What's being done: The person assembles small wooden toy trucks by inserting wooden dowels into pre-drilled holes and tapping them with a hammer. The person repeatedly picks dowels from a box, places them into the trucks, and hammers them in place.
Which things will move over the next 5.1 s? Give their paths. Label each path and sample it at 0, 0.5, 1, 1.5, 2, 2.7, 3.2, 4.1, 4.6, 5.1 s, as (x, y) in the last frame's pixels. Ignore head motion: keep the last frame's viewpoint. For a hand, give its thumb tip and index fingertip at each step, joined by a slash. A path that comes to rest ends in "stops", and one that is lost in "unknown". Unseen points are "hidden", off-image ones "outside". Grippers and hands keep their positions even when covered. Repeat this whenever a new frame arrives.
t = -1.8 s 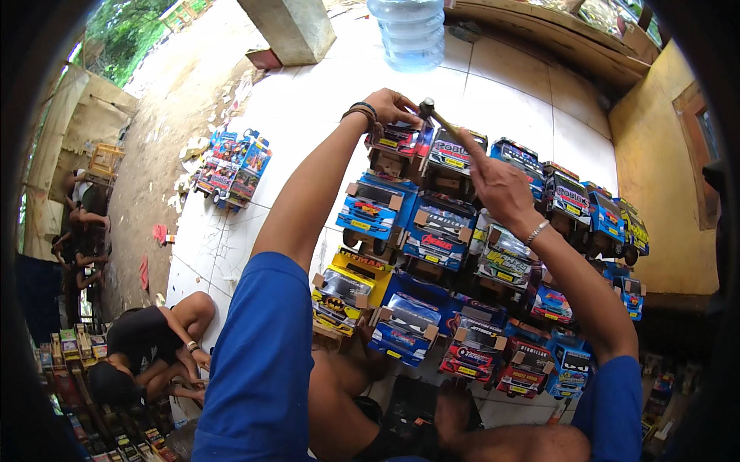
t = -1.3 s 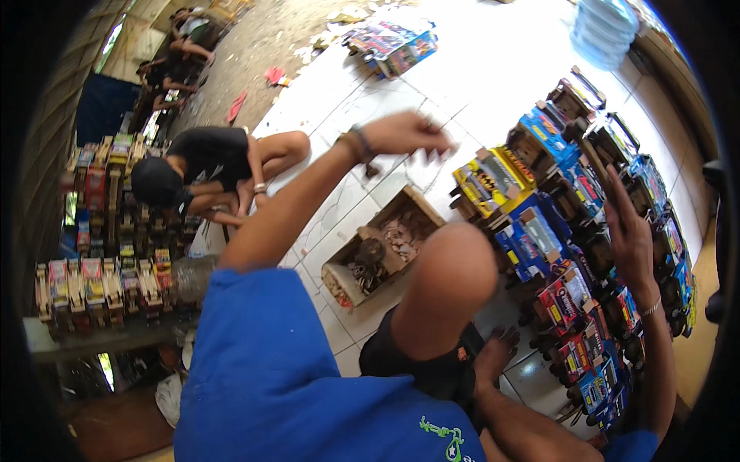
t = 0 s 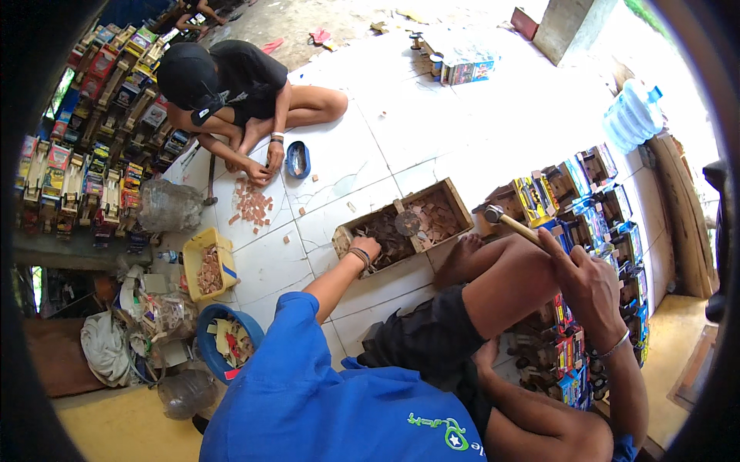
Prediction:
hammer with wooden handle: (519, 229) (529, 228) (531, 226) (530, 225) (532, 227) (530, 223) (558, 211) (655, 277) (646, 279) (639, 257)
small wooden dowel piece: hidden hidden hidden hidden hidden (381, 228) (531, 244) (628, 207) (620, 211) (617, 211)
left hand: (371, 252)/(372, 250) (382, 242)/(383, 235) (398, 253)/(397, 249) (394, 250)/(394, 245) (393, 242)/(393, 237) (381, 224)/(387, 226) (529, 225)/(534, 213) (628, 212)/(625, 207) (624, 212)/(621, 206) (623, 209)/(618, 204)
right hand: (568, 266)/(546, 231) (571, 269)/(552, 232) (571, 271)/(554, 232) (570, 268)/(555, 232) (570, 270)/(557, 233) (567, 267)/(556, 230) (553, 264)/(563, 240) (645, 282)/(636, 279) (636, 287)/(628, 286) (632, 269)/(620, 273)

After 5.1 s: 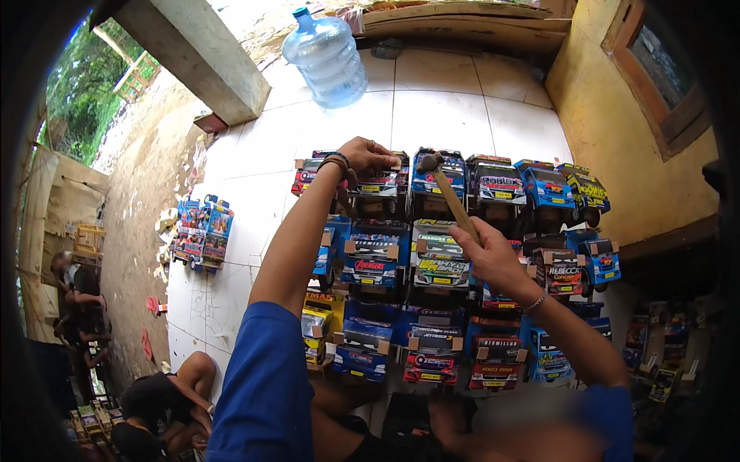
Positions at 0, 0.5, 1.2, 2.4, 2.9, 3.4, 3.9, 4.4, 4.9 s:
hammer with wooden handle: (450, 198) (427, 180) (411, 174) (405, 178) (413, 172) (278, 391) (315, 413) (309, 412) (304, 418)
left hand: (396, 161)/(391, 161) (391, 162)/(391, 160) (383, 164)/(386, 160) (393, 162)/(394, 158) (349, 164)/(350, 159) (297, 381)/(295, 374) (322, 363)/(323, 361) (317, 361)/(320, 359) (313, 369)/(311, 366)
right hand: (455, 229)/(454, 241) (446, 213)/(443, 194) (435, 210)/(427, 175) (441, 213)/(424, 179) (440, 210)/(430, 171) (340, 395)/(290, 393) (380, 410)/(324, 414) (383, 408)/(325, 413) (378, 412)/(319, 419)

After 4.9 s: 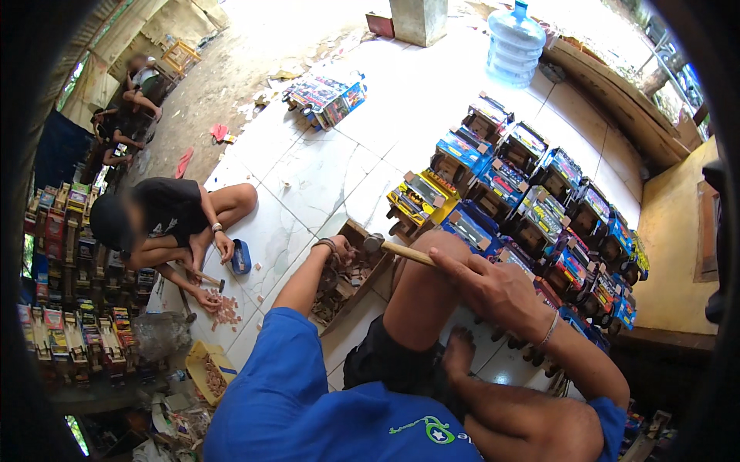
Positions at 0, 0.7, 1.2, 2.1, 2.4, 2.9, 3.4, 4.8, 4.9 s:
hammer with wooden handle: (406, 253) (399, 253) (439, 217) (563, 161) (555, 155) (549, 149) (541, 139) (560, 126) (561, 123)
small wooden dowel piece: hidden (349, 245) (410, 161) (506, 128) (507, 127) (506, 128) (505, 129) hidden hidden
left hand: (351, 260)/(349, 257) (348, 246)/(350, 244) (406, 152)/(410, 162) (516, 124)/(510, 122) (517, 123)/(511, 121) (515, 124)/(509, 123) (512, 124)/(509, 123) (501, 120)/(498, 116) (493, 122)/(491, 119)
right hand: (471, 284)/(436, 253) (462, 281)/(428, 252) (481, 254)/(472, 219) (566, 189)/(572, 171) (558, 182)/(563, 165) (553, 175)/(557, 153) (547, 172)/(548, 143) (561, 164)/(570, 134) (562, 161)/(570, 130)

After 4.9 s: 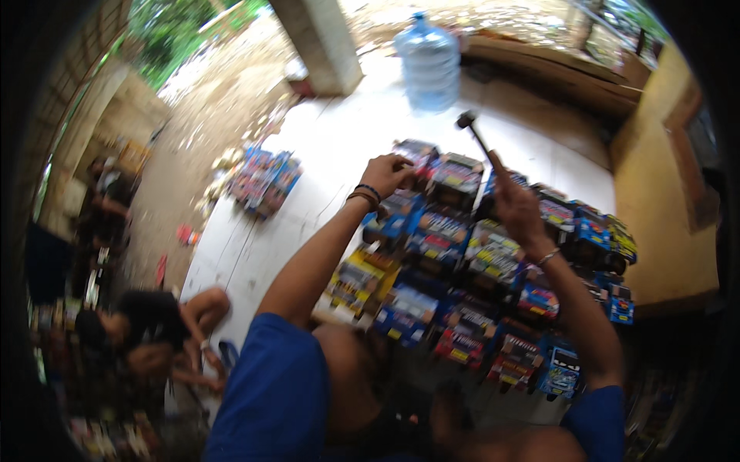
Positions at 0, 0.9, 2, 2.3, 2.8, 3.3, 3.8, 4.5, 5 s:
hammer with wooden handle: (483, 146) (310, 341) (306, 335) (351, 277) (553, 214) (547, 205) (534, 197) (520, 189) (519, 193)
small wooden dowel piece: hidden hidden (320, 323) (336, 265) (482, 171) (489, 172) stops
left hand: (414, 170)/(412, 165) (342, 338)/(334, 331) (316, 322)/(321, 321) (328, 263)/(337, 260) (483, 174)/(479, 169) (490, 165)/(486, 164) (491, 169)/(487, 167) stops
right hand: (497, 188)/(496, 151) (378, 348)/(320, 348) (375, 343)/(321, 338) (398, 319)/(378, 289) (546, 250)/(563, 220) (544, 240)/(557, 212) (536, 232)/(545, 203) (529, 226)/(531, 193) (535, 231)/(531, 198)

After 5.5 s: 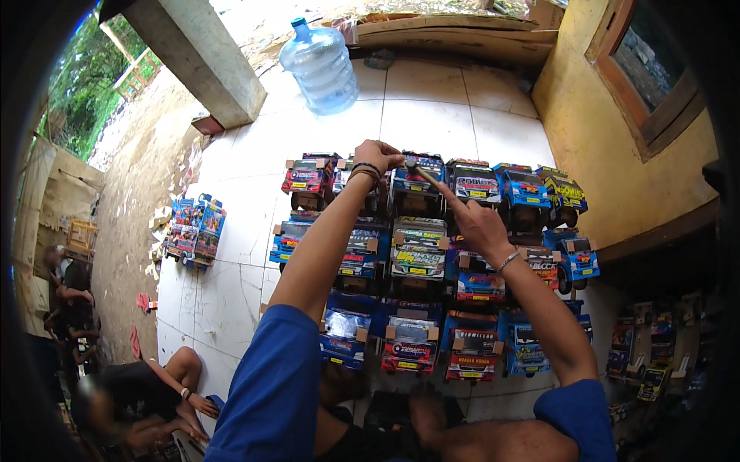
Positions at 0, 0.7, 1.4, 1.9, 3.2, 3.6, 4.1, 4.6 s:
hammer with wooden handle: (429, 179) (433, 143) (264, 405) (271, 380) (271, 378) (269, 381) (260, 385) (364, 236)
small wooden dowel piece: hidden hidden hidden hidden hidden hidden (260, 416) (305, 258)
left hand: (399, 159)/(395, 156) (360, 168)/(359, 165) (284, 406)/(291, 413) (309, 405)/(309, 403) (314, 406)/(312, 404) (308, 408)/(305, 404) (261, 422)/(261, 412) (302, 266)/(308, 252)
right hand: (460, 211)/(444, 181) (449, 187)/(446, 152) (312, 390)/(267, 397) (321, 379)/(276, 379) (322, 382)/(277, 381) (319, 384)/(275, 382) (319, 382)/(270, 384) (390, 285)/(388, 246)

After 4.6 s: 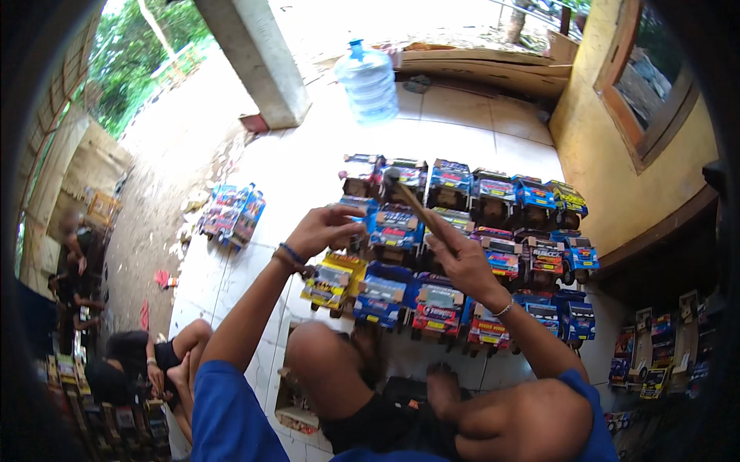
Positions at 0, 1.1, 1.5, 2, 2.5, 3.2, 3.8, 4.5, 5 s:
hammer with wooden handle: (414, 203) (504, 195) (489, 184) (475, 176) (477, 172) (474, 172) (472, 175) (475, 171) (479, 166)
small wooden dowel piece: (361, 222) (464, 174) stops
left hand: (359, 226)/(362, 220) (465, 171)/(462, 170) (466, 171)/(463, 170) (458, 172)/(461, 171) (456, 174)/(457, 172) (452, 176)/(460, 171) (461, 174)/(464, 172) stops
right hand: (431, 242)/(431, 213) (510, 218)/(512, 203) (499, 210)/(501, 188) (488, 206)/(485, 179) (489, 200)/(488, 175) (488, 206)/(487, 176) (490, 208)/(485, 177) (495, 207)/(489, 175) (496, 199)/(491, 169)

